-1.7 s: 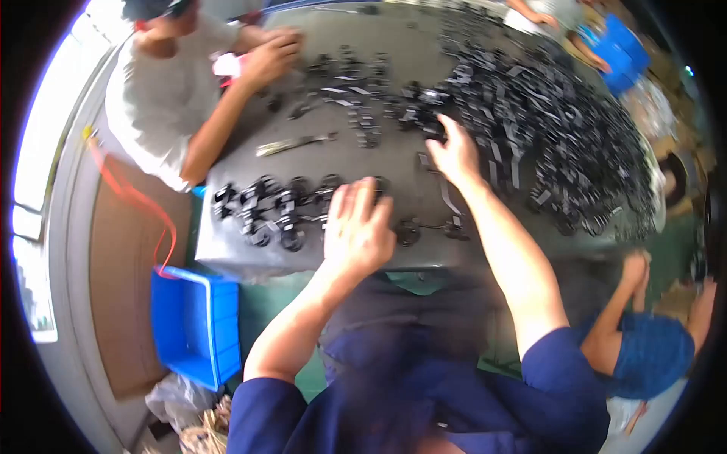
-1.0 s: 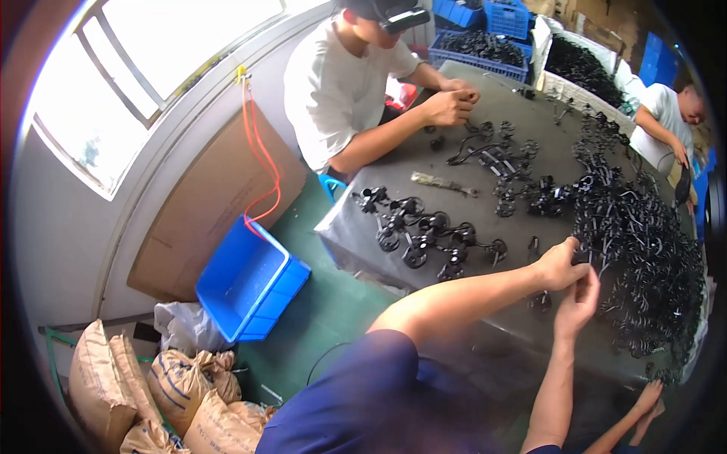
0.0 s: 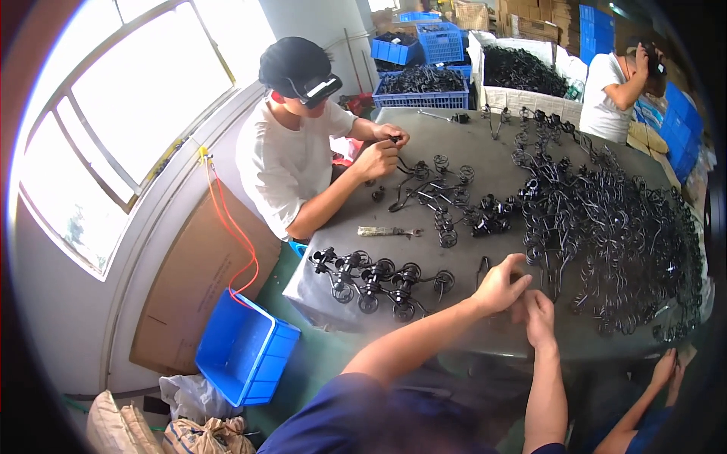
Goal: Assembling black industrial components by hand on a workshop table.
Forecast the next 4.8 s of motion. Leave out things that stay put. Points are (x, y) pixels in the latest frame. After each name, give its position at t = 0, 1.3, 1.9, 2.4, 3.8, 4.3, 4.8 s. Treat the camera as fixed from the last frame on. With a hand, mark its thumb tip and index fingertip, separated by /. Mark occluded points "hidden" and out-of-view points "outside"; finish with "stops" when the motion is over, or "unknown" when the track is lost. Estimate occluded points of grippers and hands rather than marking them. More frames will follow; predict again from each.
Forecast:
black saddle clamp with bolt: hidden (525, 292) (521, 297) (511, 289) (507, 281) (504, 286) (505, 293)
left hand: (527, 280)/(522, 257) (530, 278)/(527, 260) (527, 278)/(525, 260) (517, 273)/(517, 258) (513, 269)/(513, 259) (513, 268)/(512, 261) (516, 283)/(517, 264)
right hand: (525, 295)/(521, 294) (531, 293)/(525, 290) (527, 293)/(521, 292) (518, 290)/(514, 286) (515, 280)/(509, 275) (526, 288)/(526, 282) (519, 306)/(532, 279)

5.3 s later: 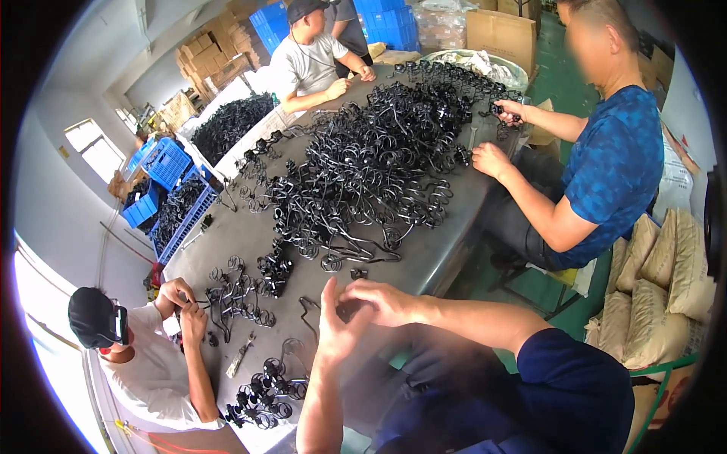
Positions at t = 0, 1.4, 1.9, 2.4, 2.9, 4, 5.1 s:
black wire saddle frame with coil springs: (311, 318) (333, 345) (341, 339) (341, 331) (340, 339) (342, 328) (345, 327)
black saddle clamp with bolt: (348, 309) (326, 316) (326, 314) (326, 306) (319, 323) (330, 314) (333, 312)
left hand: (370, 312)/(335, 280) (315, 319)/(317, 312) (312, 312)/(313, 310) (309, 308)/(314, 313) (309, 316)/(316, 324) (318, 311)/(317, 308) (319, 311)/(319, 307)
right hand: (358, 317)/(342, 300) (334, 329)/(319, 313) (325, 328)/(314, 310) (327, 321)/(318, 306) (328, 327)/(318, 317) (336, 280)/(328, 268) (355, 290)/(349, 285)

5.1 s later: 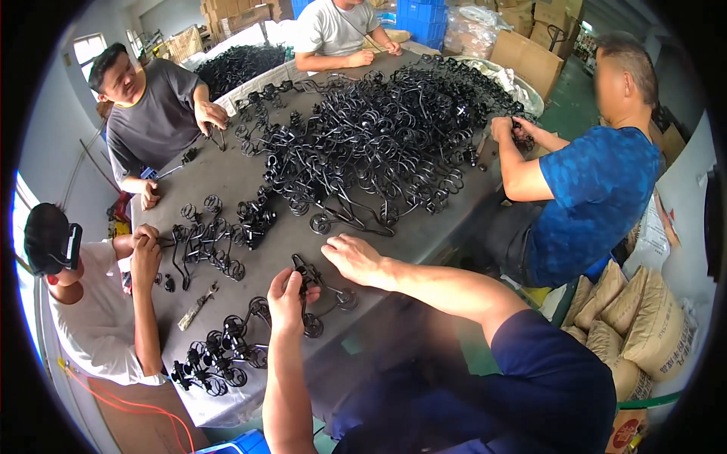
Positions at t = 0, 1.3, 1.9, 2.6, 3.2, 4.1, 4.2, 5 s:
black wire saddle frame with coil springs: (319, 295) (321, 294) (318, 297) (313, 303) (331, 311) (321, 292) stops
black saddle clamp with bolt: (308, 277) (308, 276) (308, 276) (303, 278) (309, 295) (305, 277) (304, 278) (313, 285)
left hand: (295, 273)/(293, 269) (298, 273)/(294, 269) (306, 265)/(305, 266) (306, 271)/(301, 267) (302, 286)/(319, 279) (303, 276)/(299, 264) (304, 276)/(297, 264) (319, 289)/(304, 270)
right hand: (335, 259)/(330, 252) (321, 267)/(317, 258) (329, 270)/(319, 251) (320, 279)/(313, 269) (316, 293)/(308, 285) (330, 260)/(325, 256) (325, 272)/(315, 267) (333, 282)/(330, 280)

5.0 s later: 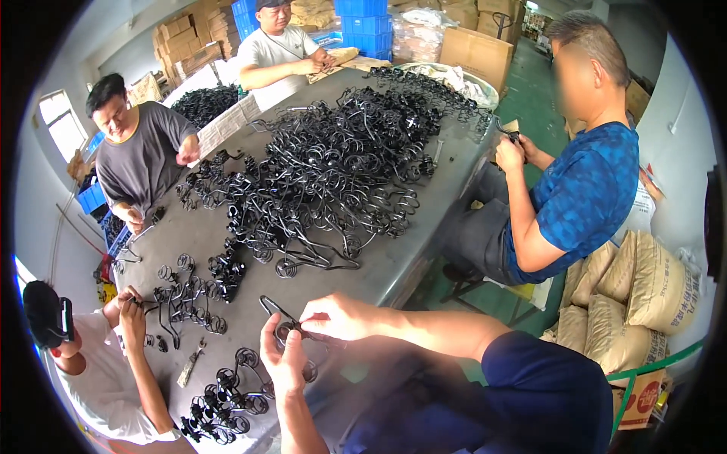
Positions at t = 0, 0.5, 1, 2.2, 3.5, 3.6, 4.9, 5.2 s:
black wire saddle frame with coil springs: (298, 336) (298, 337) (298, 337) (297, 324) (287, 319) (287, 318) (286, 322) (296, 321)
black saddle clamp with bolt: (290, 331) (294, 334) (297, 331) (290, 316) (285, 322) (285, 322) (283, 325) (291, 312)
left hand: (296, 333)/(280, 317) (302, 336)/(282, 317) (304, 335)/(285, 316) (309, 323)/(262, 317) (308, 328)/(270, 328) (308, 327)/(270, 328) (307, 328)/(272, 333) (305, 318)/(275, 324)
right hand: (307, 326)/(306, 324) (307, 323)/(320, 330) (305, 323)/(317, 329) (302, 301)/(310, 313) (296, 312)/(305, 316) (296, 310)/(305, 316) (294, 309)/(303, 320) (297, 301)/(310, 311)

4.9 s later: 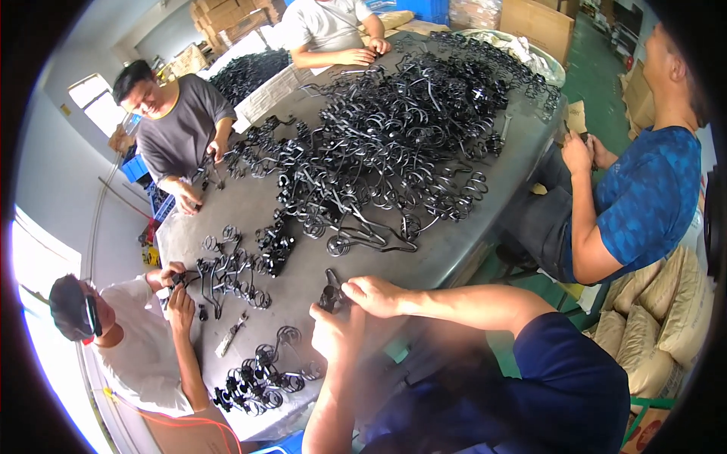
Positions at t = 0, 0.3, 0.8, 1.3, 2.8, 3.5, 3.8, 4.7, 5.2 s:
black wire saddle frame with coil springs: (334, 299) (346, 296) (322, 327) (297, 349) (300, 339) stops
black saddle clamp with bolt: (331, 297) (337, 288) (325, 316) (296, 344) (287, 338) stops
black wire saddle frame with coil springs: (367, 237) (367, 237) (367, 237) (367, 237) (370, 271) (344, 289) (347, 306) (336, 315) (370, 299)
black saddle clamp with bolt: hidden hidden hidden hidden hidden hidden hidden (322, 238) (368, 257)
left hand: (356, 305)/(318, 306) (354, 296)/(323, 298) (356, 345)/(321, 333) (335, 365)/(324, 362) (359, 355)/(340, 339) (355, 274)/(310, 265) (336, 272)/(326, 268) (332, 245)/(309, 237) (373, 252)/(362, 236)
right hand: (344, 285)/(352, 295) (348, 278)/(361, 288) (344, 333)/(313, 289) (312, 347)/(278, 323) (402, 277)/(383, 251) (361, 271)/(351, 252) (368, 283)/(365, 268) (363, 284)/(363, 272) (383, 238)/(377, 250)

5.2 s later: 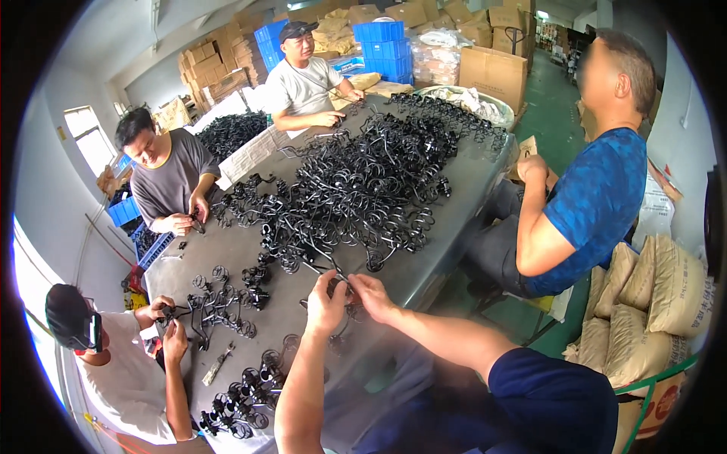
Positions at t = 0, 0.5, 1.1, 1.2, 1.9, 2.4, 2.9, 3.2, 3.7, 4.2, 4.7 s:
left hand: (343, 285)/(333, 273) (344, 285)/(332, 274) (342, 284)/(331, 274) (341, 283)/(329, 273) (344, 282)/(330, 273) (344, 282)/(330, 273) (352, 282)/(333, 270) (338, 276)/(323, 269) (341, 277)/(324, 268) (332, 318)/(306, 300) (325, 318)/(306, 308)
right hand: (351, 275)/(347, 286) (356, 284)/(352, 291) (354, 285)/(350, 288) (355, 284)/(351, 287) (358, 283)/(353, 282) (359, 283)/(354, 281) (361, 281)/(352, 281) (367, 288)/(360, 283) (361, 298)/(351, 275) (358, 303)/(347, 284) (346, 307)/(333, 290)

